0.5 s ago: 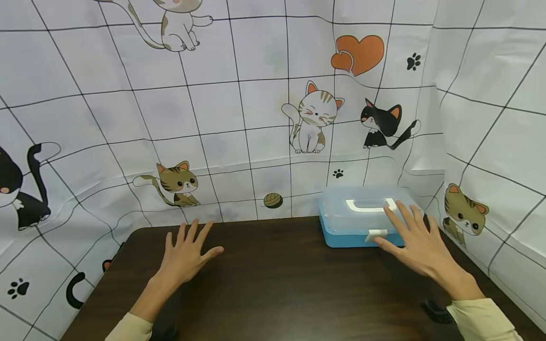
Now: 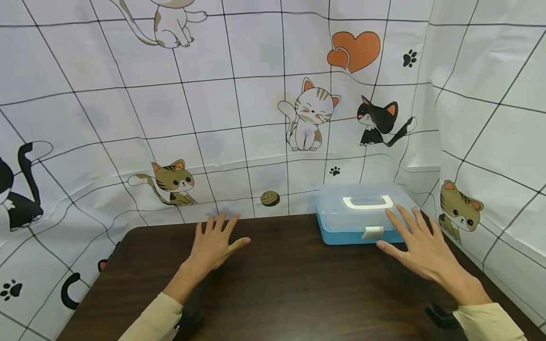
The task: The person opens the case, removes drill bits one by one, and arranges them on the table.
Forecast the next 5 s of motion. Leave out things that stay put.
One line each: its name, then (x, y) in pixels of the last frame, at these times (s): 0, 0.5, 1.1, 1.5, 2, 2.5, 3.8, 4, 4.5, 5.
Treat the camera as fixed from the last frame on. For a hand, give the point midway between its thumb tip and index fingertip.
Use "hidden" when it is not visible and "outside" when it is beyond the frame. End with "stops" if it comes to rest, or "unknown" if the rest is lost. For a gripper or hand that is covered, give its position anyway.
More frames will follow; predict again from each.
left hand: (241, 226) (280, 219) (308, 213) (314, 208) (328, 208) unknown
right hand: (380, 226) (385, 231) (389, 233) (390, 225) (382, 233) (372, 230) (371, 231) (372, 233) (375, 231) (377, 233)

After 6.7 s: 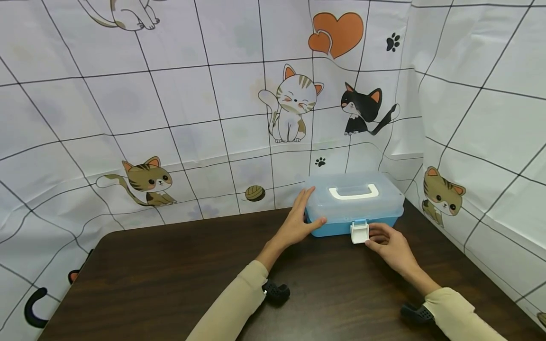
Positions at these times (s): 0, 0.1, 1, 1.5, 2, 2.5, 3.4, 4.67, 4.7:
blue plastic case with clear lid: (354, 206) (354, 205) (354, 205) (354, 206) (354, 205) (354, 205) (355, 206) (352, 216) (352, 216)
right hand: (362, 232) (362, 233) (358, 231) (379, 217) (389, 202) (391, 202) (393, 198) (394, 190) (395, 190)

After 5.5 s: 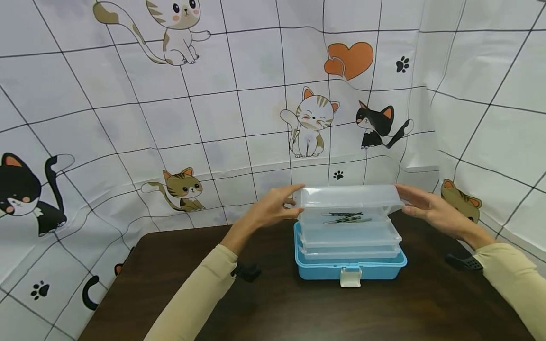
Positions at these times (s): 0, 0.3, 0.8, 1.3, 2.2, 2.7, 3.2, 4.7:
blue plastic case with clear lid: (350, 237) (337, 242) (316, 250) (296, 258) (285, 266) (282, 267) (271, 264) (269, 264)
left hand: (301, 197) (286, 192) (262, 188) (246, 189) (235, 207) (231, 221) (226, 220) (218, 210)
right hand: (394, 196) (378, 192) (351, 188) (331, 191) (320, 212) (314, 219) (307, 220) (281, 199)

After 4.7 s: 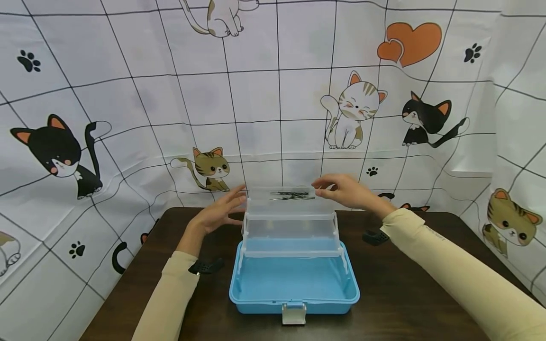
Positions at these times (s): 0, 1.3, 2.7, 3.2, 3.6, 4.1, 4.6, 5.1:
thin silver drill bit: hidden hidden (305, 193) (322, 192) (342, 193) (365, 213) (365, 225) (366, 225)
left hand: (243, 193) (241, 225) (242, 238) stops
right hand: (311, 189) (304, 198) (314, 191) (332, 189) (353, 193) (372, 214) (374, 225) (373, 225)

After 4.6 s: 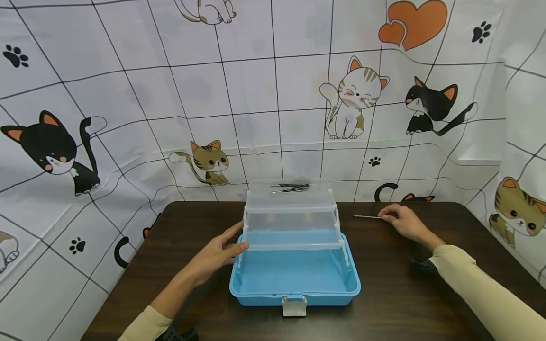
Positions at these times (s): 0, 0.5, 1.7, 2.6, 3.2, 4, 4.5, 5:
right hand: (377, 216) (376, 217) (322, 178) (298, 187) (297, 189) (300, 185) (306, 178) (312, 180)

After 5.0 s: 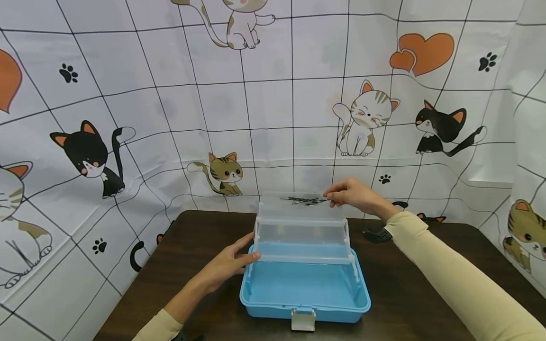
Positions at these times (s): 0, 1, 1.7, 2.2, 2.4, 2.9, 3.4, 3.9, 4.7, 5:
dark twist drill bit: (313, 202) (306, 201) (335, 196) (374, 207) (381, 219) (380, 234) stops
right hand: (323, 195) (319, 195) (349, 189) (385, 204) (393, 217) (391, 232) (389, 238) (389, 240) (373, 210) (350, 194)

